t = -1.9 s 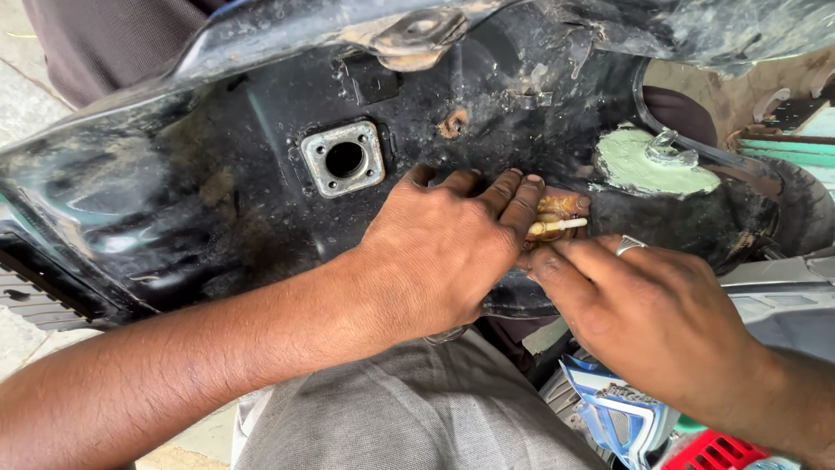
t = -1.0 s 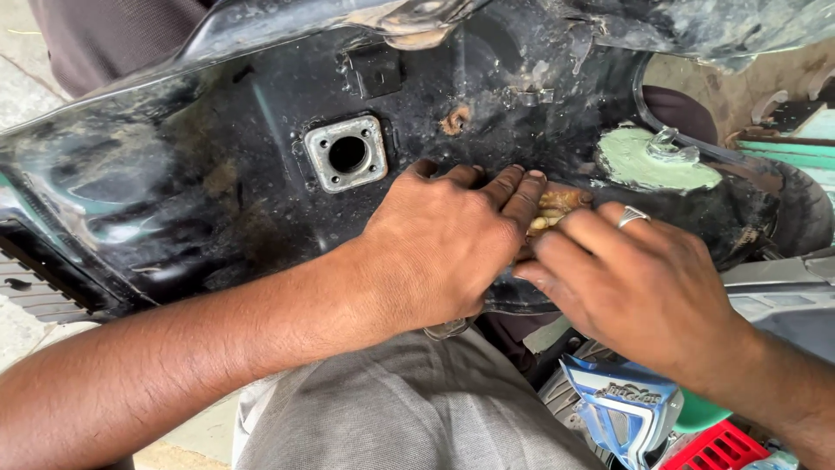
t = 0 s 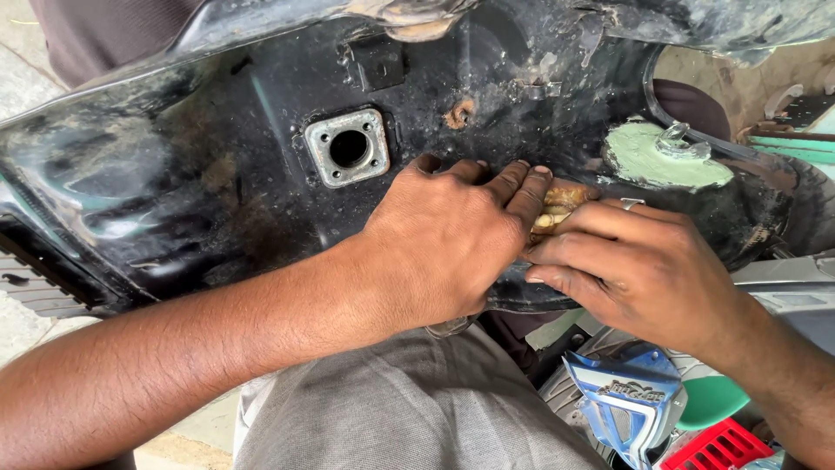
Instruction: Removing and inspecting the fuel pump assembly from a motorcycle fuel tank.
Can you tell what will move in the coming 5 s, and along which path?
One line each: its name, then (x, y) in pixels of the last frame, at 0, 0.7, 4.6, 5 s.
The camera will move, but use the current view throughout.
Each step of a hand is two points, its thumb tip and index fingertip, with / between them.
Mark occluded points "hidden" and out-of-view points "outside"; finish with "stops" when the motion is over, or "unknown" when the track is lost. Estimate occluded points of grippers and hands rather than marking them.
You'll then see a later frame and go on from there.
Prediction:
black motorcycle fuel tank: (391, 140) (397, 141) (596, 133) (524, 139)
small metal bolt: (524, 257) hidden hidden (605, 264)
small metal bolt: hidden hidden outside (663, 262)
left hand: (478, 273)/(534, 166) (477, 272)/(538, 170) (599, 278)/(647, 186) (574, 272)/(612, 194)
right hand: (537, 287)/(543, 256) (543, 284)/(555, 263) outside/(834, 269) (677, 281)/(659, 245)

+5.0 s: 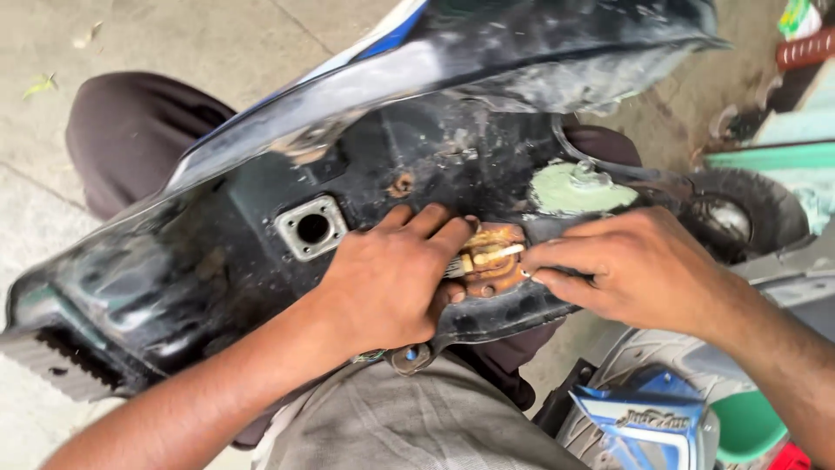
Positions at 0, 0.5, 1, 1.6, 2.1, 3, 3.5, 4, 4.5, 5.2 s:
black motorcycle fuel tank: (385, 202) (378, 196) (368, 193) (369, 193) (372, 189) (366, 190) (356, 191) stops
small metal bolt: hidden hidden hidden hidden hidden (477, 208) (468, 222) (472, 219) stops
left hand: (451, 295)/(464, 228) (450, 296)/(464, 225) (443, 297)/(462, 220) (444, 295)/(462, 215) (449, 294)/(464, 217) (447, 289)/(449, 227) (446, 288)/(443, 229) (453, 285)/(432, 230) stops
right hand: (539, 287)/(522, 260) (528, 281)/(543, 260) (523, 273)/(554, 254) (518, 268)/(562, 269) (519, 264)/(552, 257) (489, 198)/(490, 186) (484, 230)/(475, 212) (497, 233)/(492, 210) (484, 221)/(502, 190) (490, 228)/(491, 218)

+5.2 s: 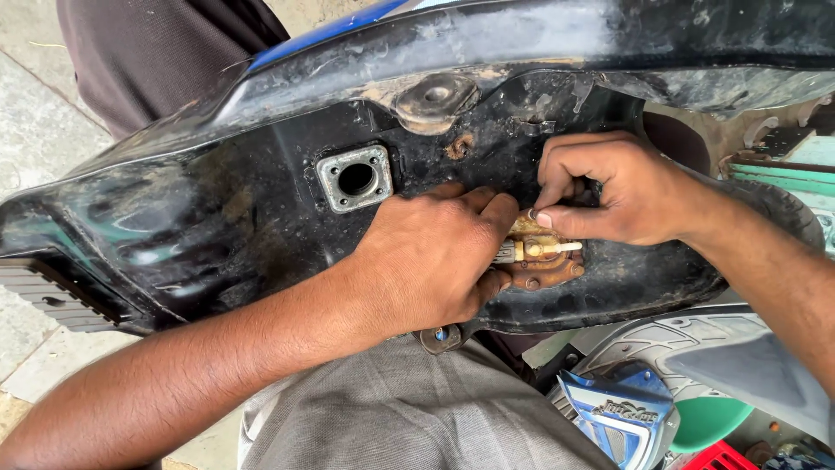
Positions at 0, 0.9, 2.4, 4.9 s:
black motorcycle fuel tank: (417, 154) (411, 158) hidden (605, 102)
small metal bolt: (534, 213) (531, 215) hidden (642, 180)
right hand: (545, 224)/(549, 213) (539, 236)/(539, 214) (576, 213)/(579, 197) unknown

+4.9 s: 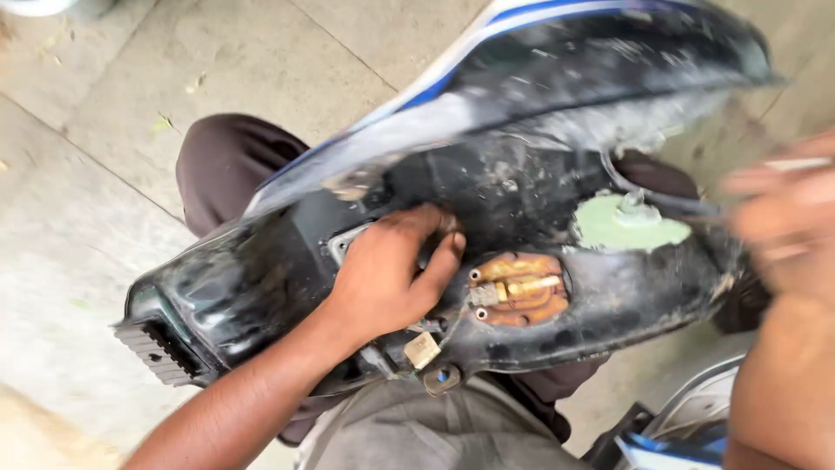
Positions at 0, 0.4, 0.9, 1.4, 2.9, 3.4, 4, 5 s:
black motorcycle fuel tank: (450, 215) (341, 239) (266, 236) (349, 238) (318, 233) stops
small metal bolt: hidden (468, 269) (451, 281) (434, 294) (439, 282) stops
left hand: (458, 249)/(456, 243) (327, 256)/(359, 251) (219, 278)/(217, 225) (333, 218)/(315, 170) (334, 238)/(317, 190) (336, 244)/(321, 191) stops

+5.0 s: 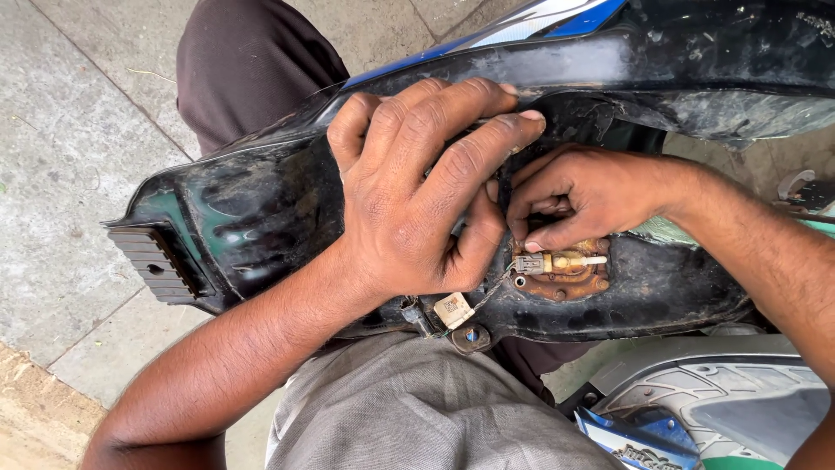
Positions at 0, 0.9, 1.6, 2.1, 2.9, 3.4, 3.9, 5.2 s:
black motorcycle fuel tank: (483, 167) (480, 172) (480, 180) (482, 182) (484, 182) (474, 186) (473, 193) (445, 204)
small metal bolt: hidden hidden hidden hidden (569, 181) (543, 285) (535, 294) (512, 284)
left hand: (483, 189)/(520, 114) (483, 192)/(520, 116) (484, 198)/(519, 123) (487, 197)/(521, 122) (486, 205)/(525, 127) (481, 202)/(526, 130) (486, 201)/(524, 140) (478, 207)/(530, 147)
right hand: (531, 251)/(521, 241) (532, 251)/(519, 241) (529, 254)/(512, 251) (530, 258)/(523, 247) (566, 221)/(539, 211) (561, 300)/(561, 272) (549, 305)/(547, 285) (510, 295)/(541, 292)

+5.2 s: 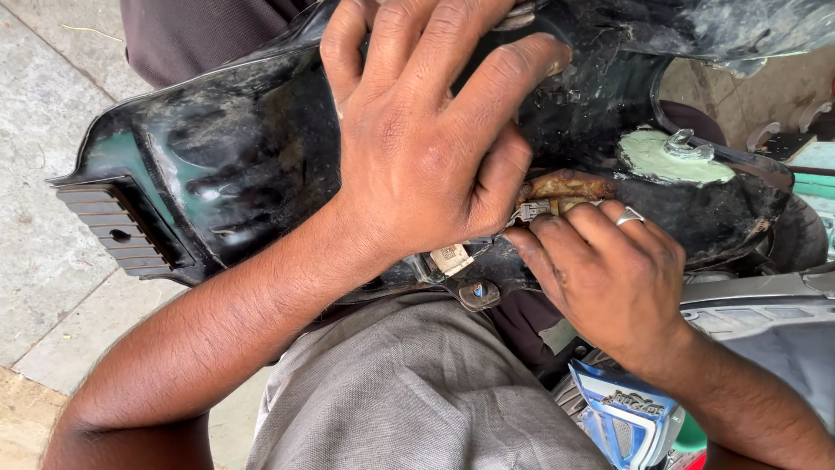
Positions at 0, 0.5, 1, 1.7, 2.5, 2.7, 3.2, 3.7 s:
black motorcycle fuel tank: (450, 124) (451, 123) (466, 123) (467, 132) (540, 136) (614, 154) (570, 159) (619, 175)
crumpled white rag: hidden hidden hidden hidden hidden (510, 301) (523, 278) (524, 305)
left hand: (486, 128)/(549, 45) (489, 130)/(552, 44) (493, 125)/(560, 51) (492, 131)/(552, 54) (540, 264)/(559, 240) (536, 269)/(565, 255) (493, 256)/(510, 249) (554, 285)/(569, 281)
right hand: (513, 240)/(545, 235) (521, 242)/(542, 227) (518, 246)/(543, 230) (525, 248)/(534, 228) (726, 312)/(728, 301) (576, 272)/(576, 268) (518, 299)/(525, 297) (516, 264)/(522, 257)

